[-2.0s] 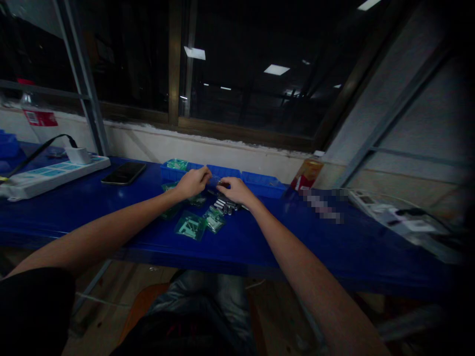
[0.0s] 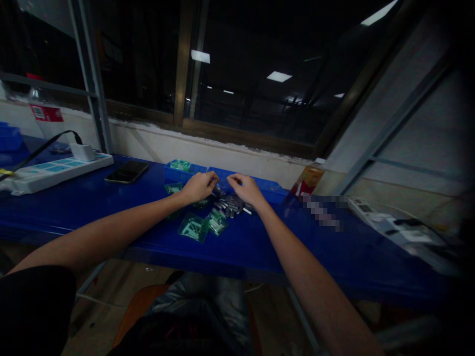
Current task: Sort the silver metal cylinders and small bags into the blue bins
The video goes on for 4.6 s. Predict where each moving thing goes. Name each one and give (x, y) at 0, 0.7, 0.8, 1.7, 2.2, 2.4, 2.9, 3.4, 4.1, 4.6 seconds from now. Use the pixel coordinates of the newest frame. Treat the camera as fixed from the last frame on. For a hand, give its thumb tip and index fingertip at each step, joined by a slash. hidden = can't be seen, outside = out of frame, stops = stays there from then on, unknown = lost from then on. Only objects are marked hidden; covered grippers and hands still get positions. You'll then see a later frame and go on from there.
small clear plastic bag: (220, 184) (224, 185) (224, 186) (233, 168) hidden hidden hidden hidden hidden hidden
small clear plastic bag: hidden hidden hidden hidden hidden (238, 200) (227, 185) (226, 179) (222, 185) (223, 181)
left hand: (216, 182)/(218, 182) (218, 168)/(220, 183) (222, 175)/(221, 181) (225, 178)/(224, 181) (227, 201)/(225, 200) (226, 203)/(224, 202) (222, 182)/(220, 188) (219, 179)/(220, 176) (220, 175)/(221, 184) (217, 178)/(217, 179)
right hand: (228, 177)/(225, 181) (228, 180)/(230, 178) (227, 181)/(227, 180) (240, 169)/(238, 170) (245, 188)/(243, 186) (244, 199)/(240, 197) (231, 179)/(227, 176) (238, 164)/(231, 176) (226, 184)/(223, 183) (226, 181)/(225, 176)

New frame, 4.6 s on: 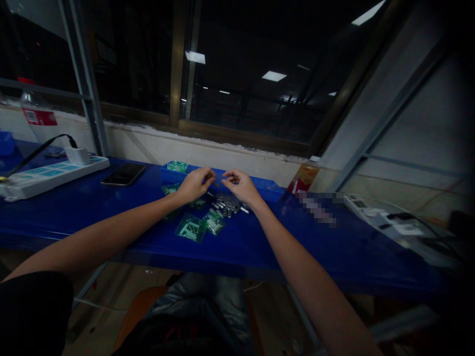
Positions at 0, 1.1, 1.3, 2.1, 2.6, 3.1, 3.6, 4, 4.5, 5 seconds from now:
small clear plastic bag: hidden hidden hidden hidden hidden hidden (244, 200) (227, 191) (226, 189) (224, 183)
left hand: (214, 178)/(214, 180) (220, 202)/(218, 203) (220, 202)/(216, 202) (223, 200)/(226, 199) (207, 178)/(210, 176) (209, 187)/(210, 186) (222, 195)/(221, 194) (224, 178)/(223, 194) (219, 187)/(221, 186) (221, 184)/(221, 187)
right hand: (222, 181)/(222, 176) (240, 203)/(236, 199) (242, 199)/(235, 193) (240, 186)/(237, 179) (242, 207)/(241, 198) (239, 201)/(235, 195) (246, 197)/(241, 195) (230, 187)/(230, 187) (228, 179)/(224, 186) (226, 185)/(227, 184)

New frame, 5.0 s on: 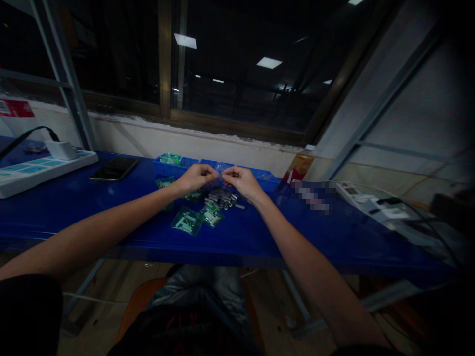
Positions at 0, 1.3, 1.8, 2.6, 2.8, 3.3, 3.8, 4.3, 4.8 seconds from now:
small clear plastic bag: (220, 174) (216, 178) (219, 174) (261, 168) hidden hidden hidden hidden hidden
small clear plastic bag: hidden hidden hidden hidden hidden (212, 178) (213, 184) (220, 177) (220, 171)
left hand: (217, 175)/(217, 178) (211, 173)/(208, 173) (215, 165)/(215, 177) (209, 190)/(214, 183) (206, 181)/(210, 179) (207, 175)/(209, 174) (202, 179)/(211, 175) (217, 171)/(217, 178) (217, 173)/(215, 162)
right hand: (222, 176)/(223, 175) (221, 168)/(220, 179) (223, 173)/(219, 173) (255, 164)/(257, 163) (231, 175)/(231, 174) (236, 190)/(232, 187) (218, 191)/(216, 192) (222, 174)/(223, 173) (225, 166)/(221, 174)

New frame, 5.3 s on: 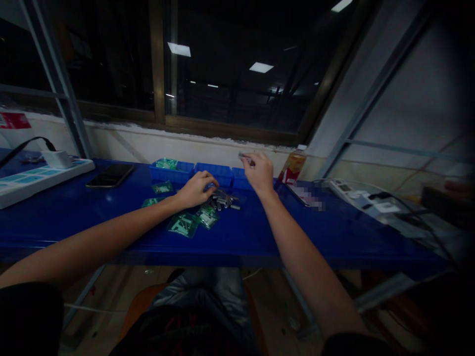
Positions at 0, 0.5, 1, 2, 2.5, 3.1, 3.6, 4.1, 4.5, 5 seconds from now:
small clear plastic bag: hidden (212, 183) (213, 182) (253, 173) hidden hidden hidden hidden hidden hidden
small clear plastic bag: hidden hidden hidden (207, 185) (210, 182) (211, 181) (213, 179) (256, 168) hidden hidden
small clear plastic bag: hidden hidden hidden hidden hidden hidden hidden (212, 186) (216, 186) (210, 173)
left hand: (214, 189)/(217, 187) (215, 198)/(217, 199) (213, 183)/(215, 180) (199, 184)/(199, 186) (205, 178)/(201, 177) (209, 167)/(210, 179) (210, 179)/(210, 181) (206, 189)/(207, 190) (206, 195)/(214, 191) (206, 165)/(209, 172)
right hand: (243, 161)/(242, 157) (224, 185)/(222, 187) (218, 179)/(216, 179) (248, 172)/(248, 171) (215, 172)/(215, 185) (217, 178)/(213, 178) (215, 182)/(218, 165) (250, 168)/(253, 162) (217, 187)/(219, 185) (217, 176)/(213, 177)

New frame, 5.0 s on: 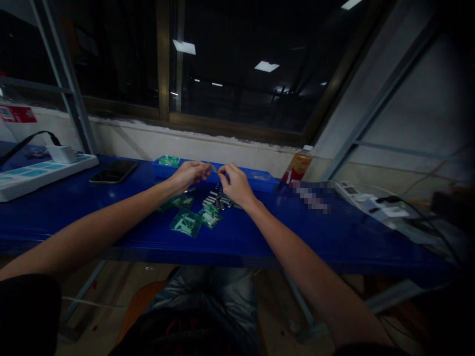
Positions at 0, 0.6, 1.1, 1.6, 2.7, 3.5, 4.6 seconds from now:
green bag of parts: hidden hidden (157, 200) (157, 200) (157, 200) (157, 200) (183, 201)
left hand: (209, 162)/(212, 170) (217, 182)/(219, 183) (225, 199)/(224, 201) (219, 170)/(222, 182) (217, 193)/(222, 193) (221, 180)/(221, 189) (183, 238)/(182, 195)
right hand: (220, 174)/(217, 176) (224, 170)/(220, 174) (232, 178)/(231, 177) (230, 172)/(224, 171) (241, 194)/(239, 189) (228, 189)/(221, 187) (231, 189)/(229, 175)

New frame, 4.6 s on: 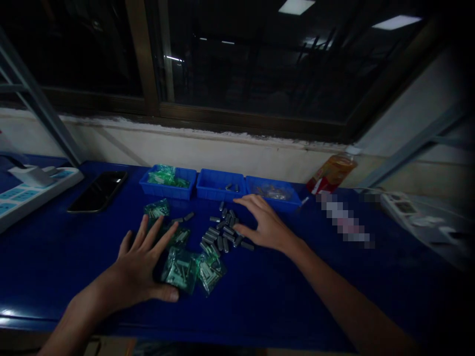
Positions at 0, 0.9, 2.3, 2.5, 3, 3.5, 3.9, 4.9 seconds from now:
large green bag of parts: (180, 269) (194, 267) stops
green bag of parts: (210, 268) (216, 275) stops
green bag of parts: (175, 237) hidden (192, 239) stops
silver metal cylinder: hidden hidden (211, 199) (222, 187) hidden hidden hidden hidden
left hand: (173, 293)/(174, 227) (213, 258)/(214, 217) (207, 193)/(206, 203) (208, 199)/(207, 204) (192, 210)/(188, 206) (196, 208)/(203, 207) (203, 213)/(203, 212) (215, 219)/(212, 224)
right hand: (236, 224)/(234, 201) (225, 212)/(216, 212) (211, 204)/(208, 198) (227, 187)/(225, 192) (228, 191)/(231, 184) (221, 221)/(220, 218) (215, 225)/(213, 213) (218, 225)/(215, 220)

